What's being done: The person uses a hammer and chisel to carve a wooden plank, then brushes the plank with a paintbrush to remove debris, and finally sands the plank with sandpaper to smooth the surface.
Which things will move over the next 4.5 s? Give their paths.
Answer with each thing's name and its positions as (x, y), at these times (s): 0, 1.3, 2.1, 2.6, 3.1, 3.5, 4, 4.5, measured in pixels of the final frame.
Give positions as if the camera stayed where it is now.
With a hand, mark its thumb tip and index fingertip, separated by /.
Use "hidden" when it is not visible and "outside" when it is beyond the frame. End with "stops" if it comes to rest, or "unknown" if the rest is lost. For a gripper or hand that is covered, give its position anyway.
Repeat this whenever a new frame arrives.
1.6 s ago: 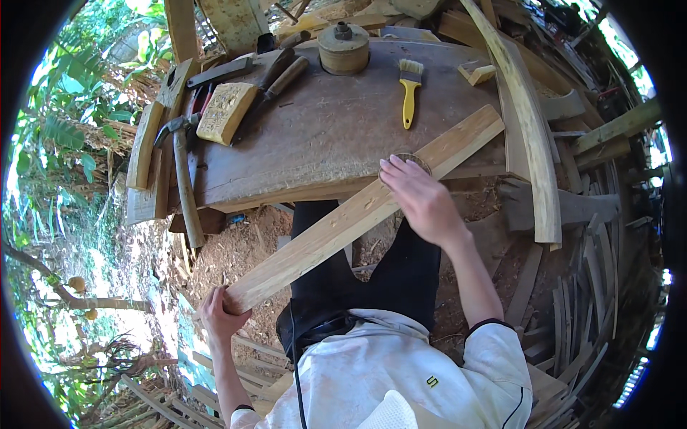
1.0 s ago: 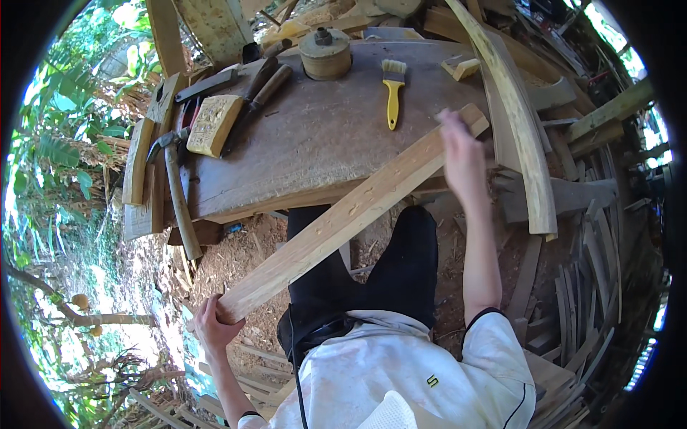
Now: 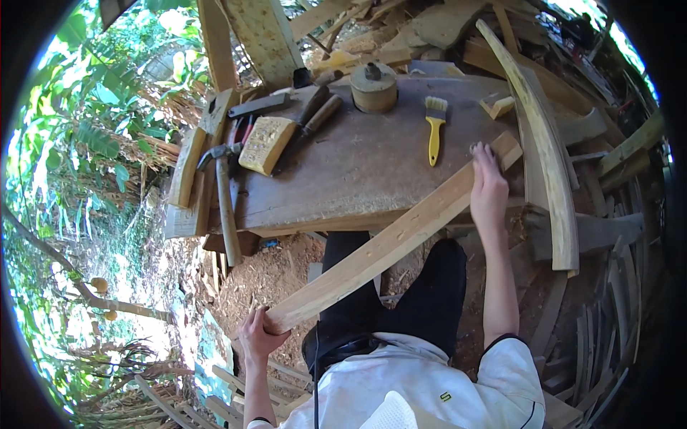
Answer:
long flat wooden plank: (399, 238) (375, 240) (379, 230) (380, 229) (385, 225) (380, 237) (374, 253) (378, 252)
round sandpaper disc: (486, 157) (485, 160) (337, 243) (326, 263) (307, 282) (324, 266) (430, 190) (466, 173)
left hand: (286, 329)/(267, 309) (229, 322)/(214, 315) (243, 321)/(227, 324) (252, 320)/(236, 321) (255, 322)/(240, 325) (242, 333)/(226, 334) (242, 339)/(224, 344) (240, 341)/(227, 337)
right hand: (472, 168)/(468, 152) (462, 168)/(456, 159) (331, 270)/(318, 249) (314, 296)/(299, 273) (300, 314)/(287, 292) (326, 288)/(313, 272) (431, 204)/(425, 187) (456, 192)/(446, 173)

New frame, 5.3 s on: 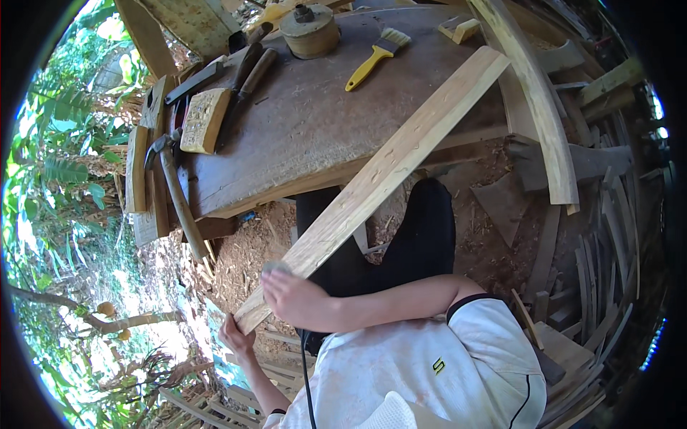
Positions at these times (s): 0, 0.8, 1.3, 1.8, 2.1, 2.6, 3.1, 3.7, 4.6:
long flat wooden plank: (365, 193) (346, 194) (344, 186) (344, 183) (342, 179) (346, 173) (349, 189) (354, 187) (351, 120)
round sandpaper disc: (277, 275) (378, 140) (379, 109) (377, 114) (394, 89) (452, 43) (360, 125) (390, 126) (333, 151)
left hand: (244, 320)/(234, 320) (264, 337)/(267, 343) (242, 330)/(247, 328) (244, 325)/(245, 326) (242, 325)/(244, 327) (239, 325)/(240, 323) (261, 331)/(264, 331) (261, 332)/(265, 331) (267, 285)/(282, 284)
right hand: (282, 300)/(270, 280) (381, 166)/(369, 134) (376, 136)/(358, 116) (379, 130)/(363, 111) (389, 111)/(373, 91) (423, 51)/(418, 37) (358, 143)/(341, 125) (382, 149)/(368, 126) (323, 202)/(302, 180)

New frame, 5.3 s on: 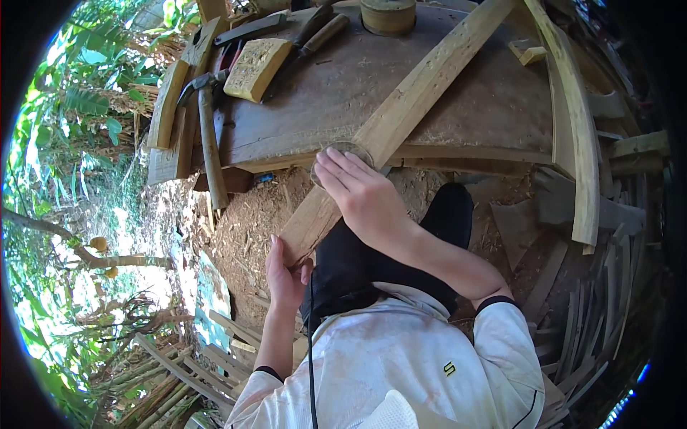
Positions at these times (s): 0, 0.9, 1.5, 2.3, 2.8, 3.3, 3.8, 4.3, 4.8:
long flat wooden plank: (386, 129) (375, 119) (345, 158) (350, 145) (363, 154) (386, 124) (373, 147) (353, 151) (339, 155)
round sandpaper disc: (342, 164) (367, 139) (413, 105) (320, 181) (402, 117) (278, 244) (424, 100) (440, 88) (471, 50)
left hand: (268, 237)/(294, 235) (230, 268)/(242, 274) (216, 292)/(199, 281) (226, 294)/(205, 278) (221, 268)/(237, 271) (246, 265)/(263, 265) (220, 264)/(238, 267) (206, 278)/(198, 277) (212, 294)/(187, 282)
right hand: (329, 208)/(313, 180) (375, 147)/(362, 127) (419, 108)/(405, 86) (319, 210)/(302, 186) (383, 145)/(375, 119) (279, 269)/(267, 251) (404, 125)/(391, 102) (444, 95)/(435, 75) (454, 64)/(446, 50)

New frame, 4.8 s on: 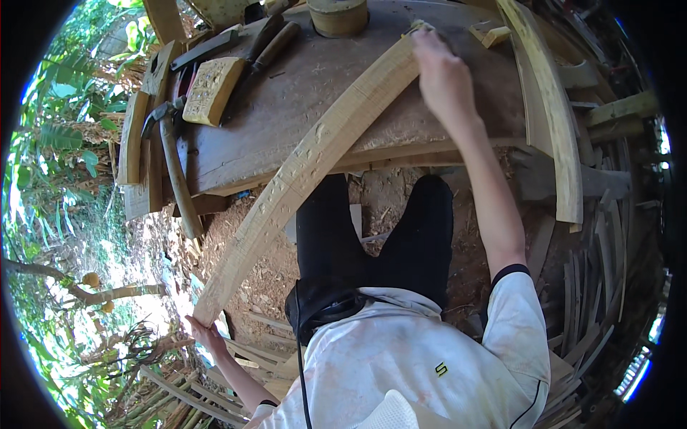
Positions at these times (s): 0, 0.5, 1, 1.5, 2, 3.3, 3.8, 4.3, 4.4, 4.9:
long flat wooden plank: (307, 166) (326, 141) (335, 124) (327, 147) (350, 151) (383, 95) stops
round sandpaper disc: (432, 41) (286, 207) (265, 254) (447, 132) (462, 147) (472, 91) (470, 85) (469, 88) (475, 92) (479, 102)
yellow-handled paintbrush: (414, 29) (414, 29) (414, 29) (414, 29) (414, 29) (414, 29) (414, 29) (393, 32) (398, 36) (431, 16)
left hand: (205, 316)/(180, 308) (206, 300)/(225, 301) (222, 280)/(243, 282) (197, 311)/(211, 301) (226, 299)/(216, 299) (211, 317)/(182, 283) (318, 83)/(303, 82) (380, 54)/(353, 52) (380, 59)/(355, 57) (408, 58)/(400, 54)
right hand: (415, 58)/(405, 44) (295, 227)/(275, 208) (272, 269)/(254, 256) (454, 147)/(448, 124) (465, 162)/(456, 157) (487, 88)/(497, 74) (469, 84)/(494, 68) (467, 87)/(492, 71) (470, 89)/(495, 74) (478, 122)/(486, 108)

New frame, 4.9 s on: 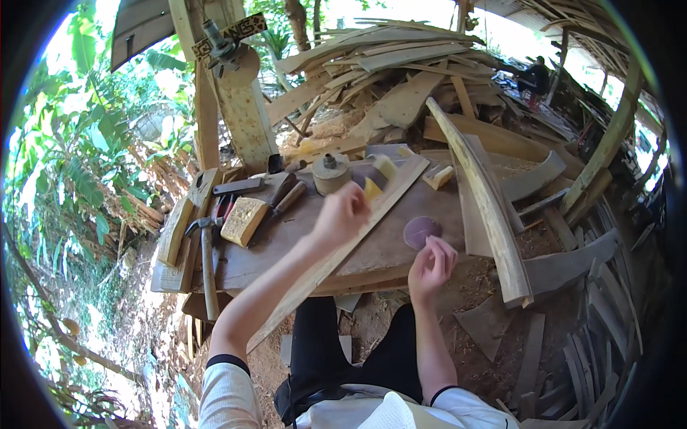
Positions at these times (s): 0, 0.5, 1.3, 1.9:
long flat wooden plank: (346, 242) (346, 242) (307, 271) (266, 294)
yellow-handled paintbrush: (374, 184) (369, 280) (327, 303) (371, 226)
left hand: (370, 211)/(365, 209) (359, 320)/(354, 307) (231, 363)/(223, 341) (154, 392)/(155, 367)
right hand: (422, 247)/(428, 236) (369, 293)/(360, 291) (348, 314)/(347, 304) (381, 243)/(383, 235)

